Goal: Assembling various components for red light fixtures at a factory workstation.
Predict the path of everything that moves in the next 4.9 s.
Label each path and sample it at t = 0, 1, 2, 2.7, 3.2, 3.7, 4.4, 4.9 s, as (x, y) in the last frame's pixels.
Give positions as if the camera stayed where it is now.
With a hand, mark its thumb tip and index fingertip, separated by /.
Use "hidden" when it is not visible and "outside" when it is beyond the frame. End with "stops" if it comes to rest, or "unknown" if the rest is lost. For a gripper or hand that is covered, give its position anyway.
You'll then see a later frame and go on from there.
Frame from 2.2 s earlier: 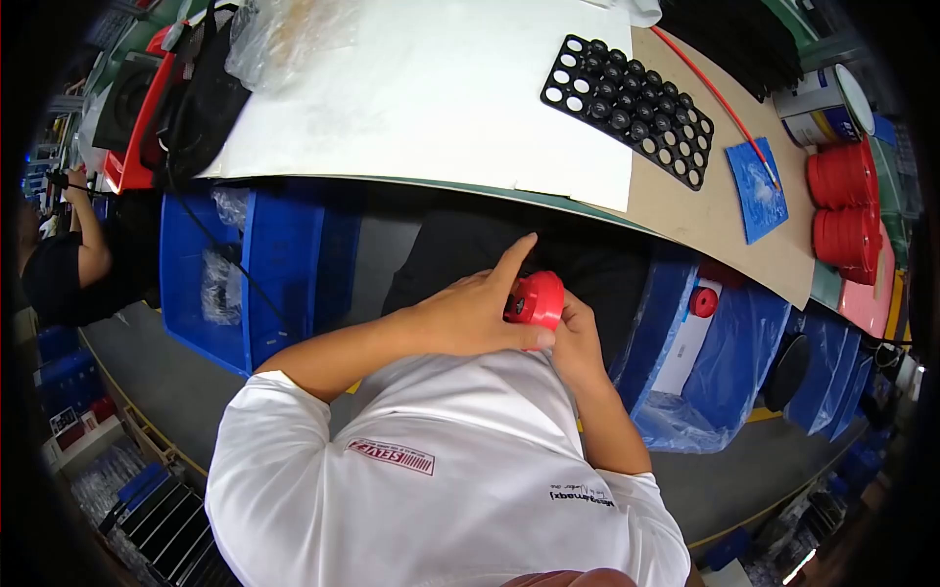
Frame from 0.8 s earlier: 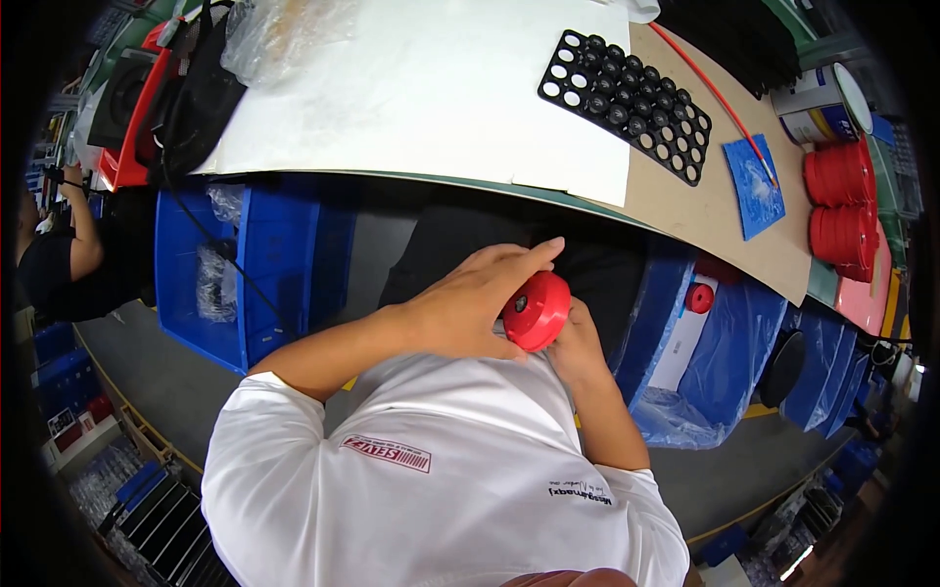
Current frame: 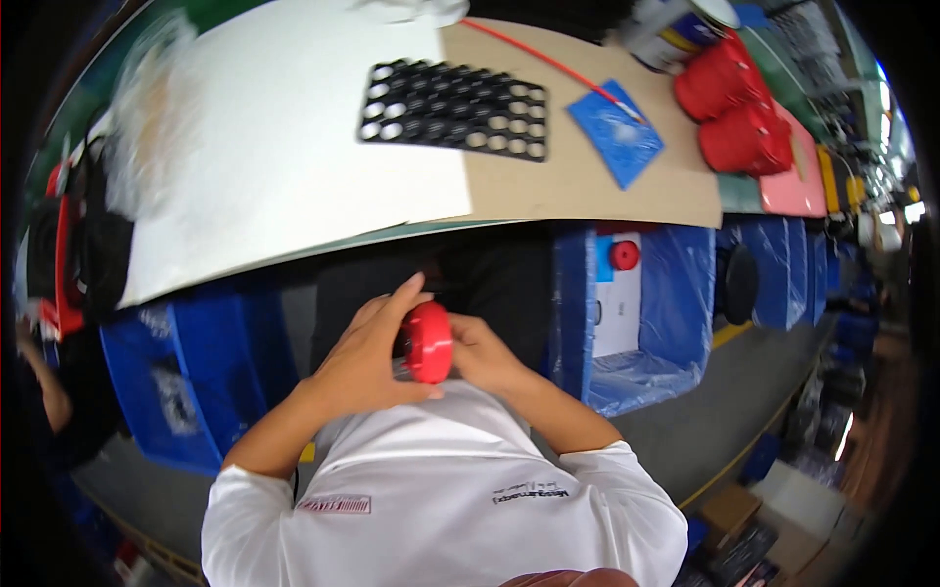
red round plastic housing: (427, 342) (441, 342) (610, 287) (747, 191) stops
red round plastic housing: (624, 255) (624, 255) (624, 255) (624, 255) (624, 255) (624, 255) (625, 281) (440, 309)
left hand: (433, 395)/(417, 275) (451, 393)/(423, 274) (486, 350)/(489, 270) outside/(676, 444) outside/(653, 336) outside/(610, 421) (494, 339)/(499, 277) (432, 308)/(460, 275)
right hand: (428, 337)/(409, 330) (434, 338)/(415, 323) (564, 327)/(639, 266) (732, 236)/(746, 241) (600, 265)/(611, 266) (590, 265)/(595, 254) (616, 294)/(611, 289) (485, 326)/(491, 311)

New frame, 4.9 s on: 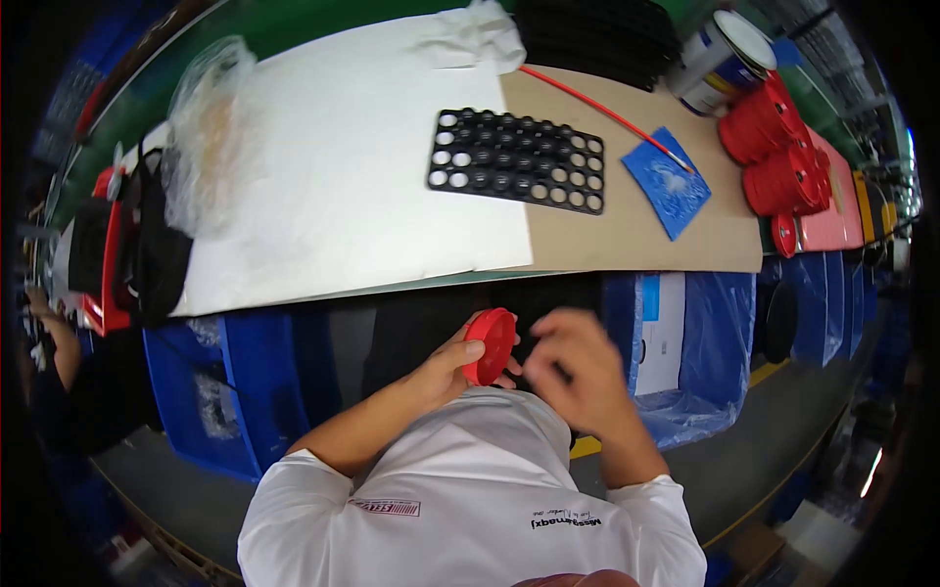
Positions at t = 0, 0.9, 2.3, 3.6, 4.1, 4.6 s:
red round plastic housing: (489, 346) (486, 338) (500, 344) (494, 355) (511, 366) (509, 377)
small black socket insert: hidden (590, 161) (494, 347) hidden hidden hidden
left hand: (483, 347)/(509, 315) (457, 323)/(499, 308) (479, 347)/(509, 302) (513, 404)/(480, 290) (509, 417)/(512, 308) (499, 428)/(518, 321)
right hand: (533, 367)/(539, 353) (576, 158)/(588, 146) (507, 361)/(510, 335) (494, 363)/(478, 338) (512, 359)/(490, 342) (511, 377)/(487, 353)

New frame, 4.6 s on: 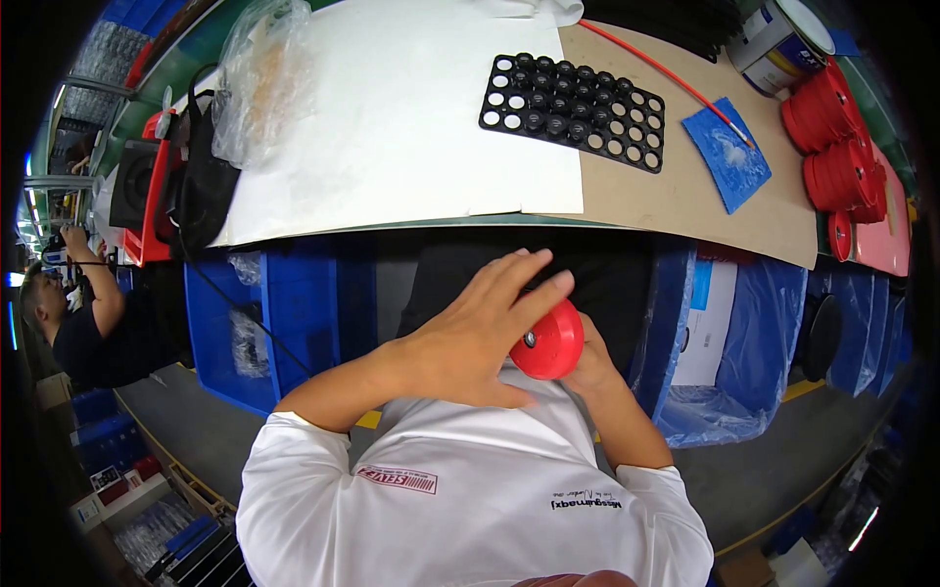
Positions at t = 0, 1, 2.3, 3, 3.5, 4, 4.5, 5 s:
red round plastic housing: (548, 339) (543, 340) (532, 334) (536, 332) (519, 331) (515, 328) (521, 322) (537, 337)
left hand: (529, 389)/(564, 274) (522, 385)/(555, 277) (531, 390)/(549, 271) (533, 392)/(533, 265) (511, 375)/(524, 261) (518, 373)/(517, 251) (518, 369)/(524, 262) (541, 361)/(535, 267)
right hand: (549, 336)/(528, 309) (541, 331)/(523, 313) (527, 337)/(517, 314) (529, 341)/(527, 318) (510, 341)/(509, 324) (512, 335)/(513, 326) (515, 328)/(513, 321) (529, 346)/(536, 329)

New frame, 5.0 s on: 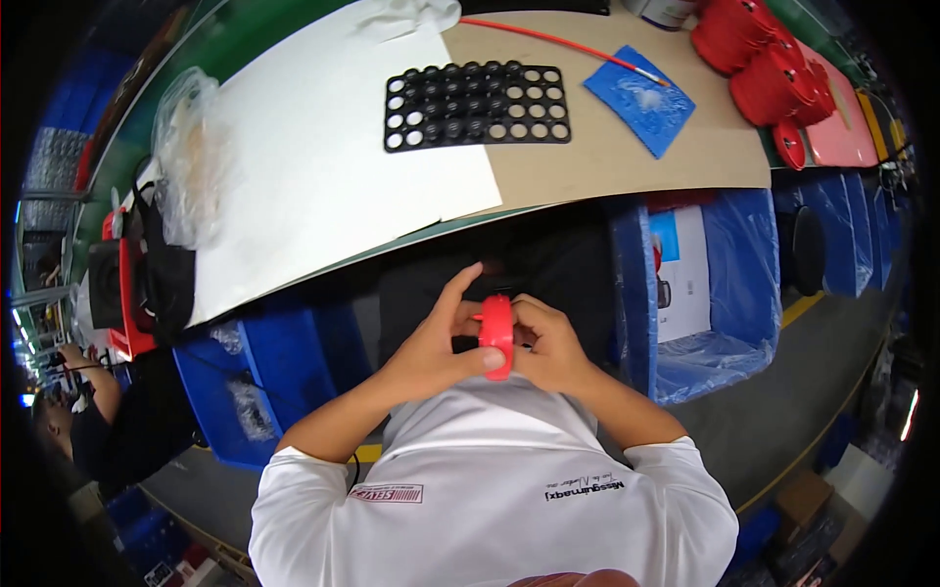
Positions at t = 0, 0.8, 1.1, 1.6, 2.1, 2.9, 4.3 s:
red round plastic housing: (496, 336) (505, 338) (497, 340) (498, 339) (501, 341) (490, 333) (801, 191)
left hand: (501, 359)/(477, 270) (502, 385)/(487, 278) (508, 386)/(471, 270) (503, 386)/(481, 274) (505, 389)/(482, 276) (507, 384)/(469, 271) (513, 316)/(519, 282)
right hand: (493, 347)/(495, 329) (500, 340)/(484, 320) (498, 342)/(485, 327) (500, 342)/(485, 324) (502, 343)/(486, 329) (491, 335)/(475, 313) (779, 195)/(818, 201)

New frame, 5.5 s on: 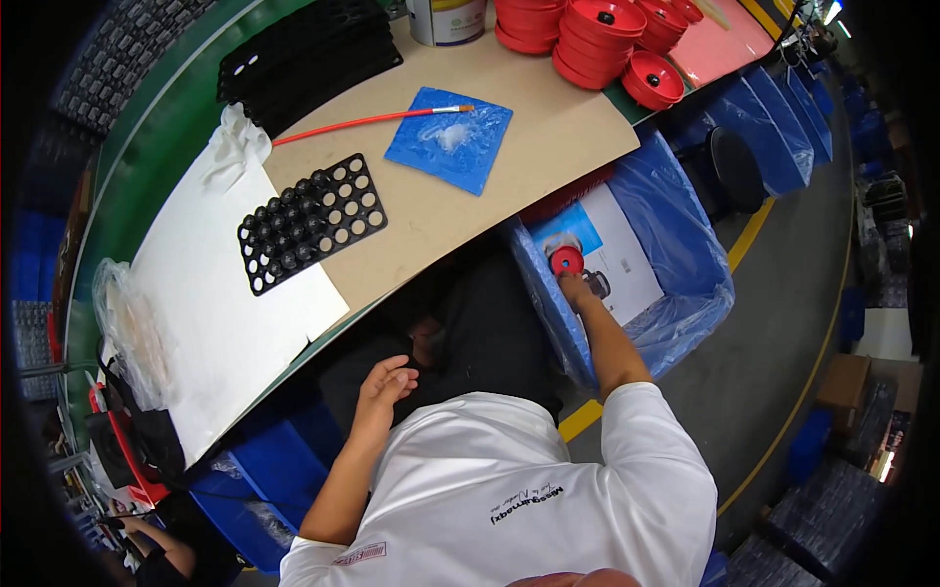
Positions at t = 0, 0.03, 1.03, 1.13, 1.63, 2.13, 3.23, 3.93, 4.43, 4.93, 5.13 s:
red round plastic housing: (567, 263) (567, 263) (455, 371) (448, 370) (426, 368) (420, 368) (446, 383) (442, 380) (440, 358) (434, 362) (426, 353)
small black socket insert: hidden hidden hidden hidden (346, 159) (335, 209) hidden hidden hidden hidden hidden
left hand: (404, 374)/(408, 360) (403, 373)/(409, 360) (407, 372)/(436, 351) (398, 375)/(430, 354) (368, 376)/(402, 351) (343, 376)/(390, 356) (427, 444)/(381, 369) (417, 440)/(365, 357) (432, 434)/(368, 350) (417, 426)/(347, 354) (423, 428)/(357, 352)
right hand: (553, 291)/(562, 279) (555, 292)/(564, 280) (386, 237)/(381, 223) (363, 190)/(358, 175) (345, 165)/(344, 149) (348, 223)/(335, 204) (408, 389)/(390, 387) (412, 381)/(391, 376) (421, 375)/(404, 359) (406, 368)/(394, 358) (409, 373)/(396, 361)

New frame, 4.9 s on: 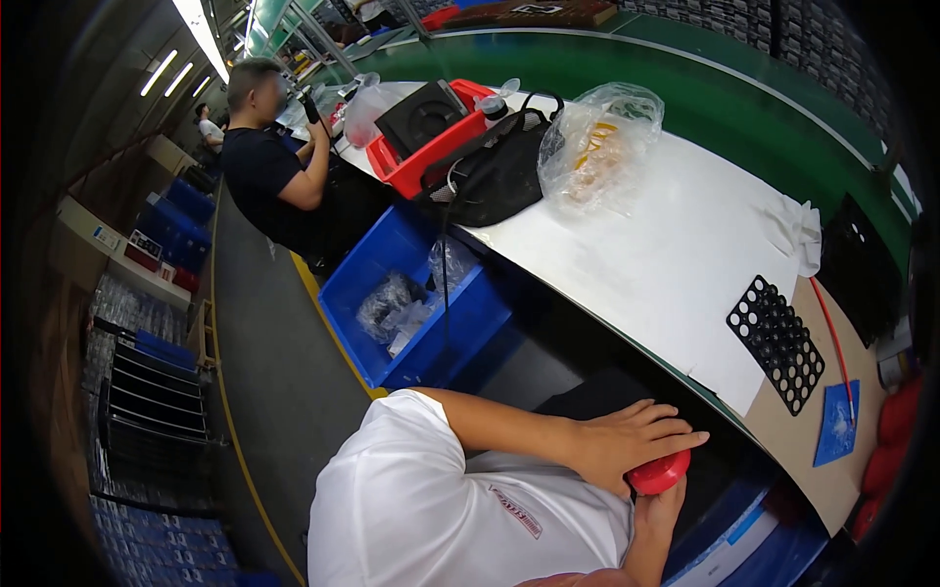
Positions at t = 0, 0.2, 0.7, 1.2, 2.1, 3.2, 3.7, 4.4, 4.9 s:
red round plastic housing: (658, 468) (661, 458) (657, 458) (655, 465) (656, 464) (653, 468) (657, 470) (649, 465) (639, 474)
left hand: (631, 488)/(704, 422) (632, 494)/(681, 415) (632, 489)/(689, 407) (631, 492)/(689, 416) (639, 498)/(677, 421) (638, 498)/(680, 424) (630, 503)/(691, 430) (631, 498)/(682, 412) (618, 495)/(682, 441)
right hand: (673, 459)/(666, 439) (669, 463)/(663, 442) (662, 457)/(658, 440) (659, 456)/(659, 439) (654, 462)/(658, 445) (655, 461)/(658, 447) (660, 463)/(661, 446) (648, 463)/(651, 446) (642, 473)/(641, 459)

